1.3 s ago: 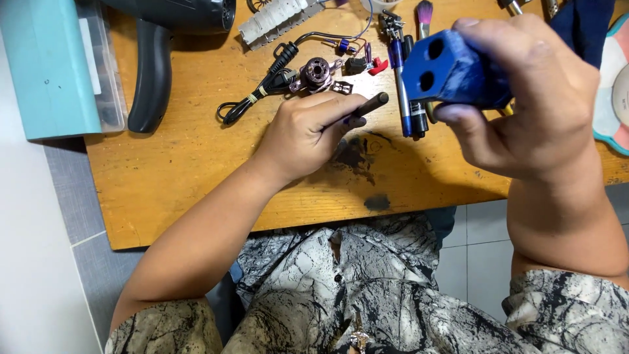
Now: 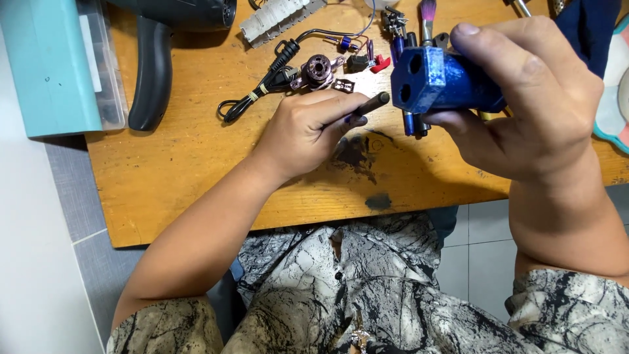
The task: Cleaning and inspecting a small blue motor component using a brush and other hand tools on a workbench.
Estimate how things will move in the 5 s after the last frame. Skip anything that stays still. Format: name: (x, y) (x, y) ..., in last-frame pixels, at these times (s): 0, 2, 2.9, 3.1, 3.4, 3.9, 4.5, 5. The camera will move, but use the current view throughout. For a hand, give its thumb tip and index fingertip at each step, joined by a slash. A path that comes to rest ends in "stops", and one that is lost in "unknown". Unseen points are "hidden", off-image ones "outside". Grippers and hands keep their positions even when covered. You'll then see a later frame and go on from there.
blue hexagonal block with two holes: (447, 81) (489, 33) hidden hidden hidden hidden hidden hidden
metal punch rod: (369, 106) (332, 76) (313, 159) (314, 162) (320, 161) (351, 155) (372, 143) (379, 143)
dark navy cloth: (586, 29) hidden (368, 141) (369, 158) (362, 141) (367, 132) (361, 109) (365, 121)
small round blue motor component: hidden (346, 104) (333, 173) (333, 178) (330, 179) (351, 173) (356, 151) (357, 145)
left hand: (356, 117)/(370, 100) (344, 108)/(354, 84) (329, 181)/(337, 161) (330, 185)/(339, 164) (332, 185)/(340, 164) (355, 182)/(364, 159) (367, 163)/(378, 134) (367, 147)/(382, 134)

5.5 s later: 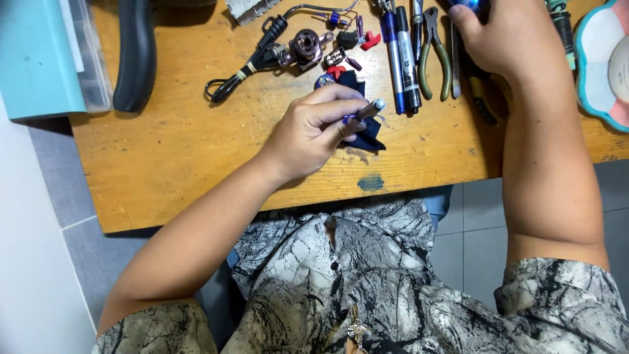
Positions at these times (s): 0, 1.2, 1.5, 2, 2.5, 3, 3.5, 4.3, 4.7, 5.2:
blue hexagonal block with two holes: (466, 6) (464, 80) (494, 88) (473, 97) (453, 109) (428, 112) (476, 113) (484, 99) (485, 78) (465, 70)
metal punch rod: (366, 111) (373, 113) (372, 114) (370, 113) (372, 114) (368, 115) (374, 116) (375, 116) (368, 111) (308, 59)
small round blue motor component: (347, 120) hidden hidden hidden hidden hidden hidden hidden hidden (339, 108)
left hand: (359, 126)/(372, 109) (359, 122)/(374, 107) (362, 123)/(376, 108) (356, 122)/(373, 106) (358, 123)/(373, 108) (358, 124)/(372, 107) (356, 123)/(375, 111) (357, 124)/(375, 110) (359, 125)/(373, 105) (332, 94)/(344, 80)
right hand: (457, 9)/outside (460, 118)/(483, 44) (493, 123)/(527, 46) (470, 131)/(506, 57) (450, 141)/(468, 78) (428, 136)/(444, 80) (473, 114)/(515, 73) (474, 130)/(526, 60) (479, 121)/(520, 40) (462, 104)/(490, 50)

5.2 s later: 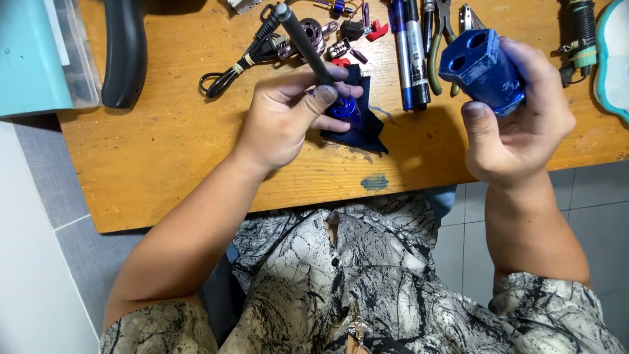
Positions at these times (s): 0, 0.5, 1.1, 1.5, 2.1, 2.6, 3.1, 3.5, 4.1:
blue hexagonal block with two holes: (483, 71) (475, 69) (496, 69) (506, 70) (483, 53) (478, 40) (491, 51) (523, 79) (506, 82)
metal punch rod: (310, 54) (364, 102) (372, 105) (362, 94) (361, 87) (362, 89) (378, 104) stops
small round blue motor component: (343, 107) (352, 129) (354, 130) (352, 123) (351, 115) (350, 118) hidden hidden hidden
left hand: (335, 93)/(348, 77) (359, 128)/(375, 104) (361, 127)/(375, 106) (355, 116)/(367, 94) (356, 113)/(368, 92) (357, 114)/(368, 92) (354, 117)/(371, 96) (343, 115)/(370, 96) (344, 114)/(369, 95)
right hand: (475, 106)/(508, 46) (467, 104)/(499, 42) (492, 119)/(544, 27) (495, 110)/(543, 34) (484, 98)/(522, 9) (481, 89)/outside (485, 98)/(550, 3) (484, 111)/(557, 54) (486, 119)/(584, 33)

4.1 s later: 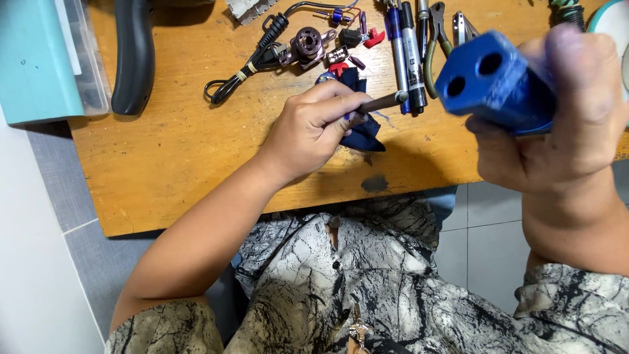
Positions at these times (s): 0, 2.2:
metal punch rod: (378, 103) (355, 80)
left hand: (344, 117)/(367, 98) (338, 122)/(346, 113)
right hand: (479, 120)/(566, 37) (451, 43)/(462, 21)

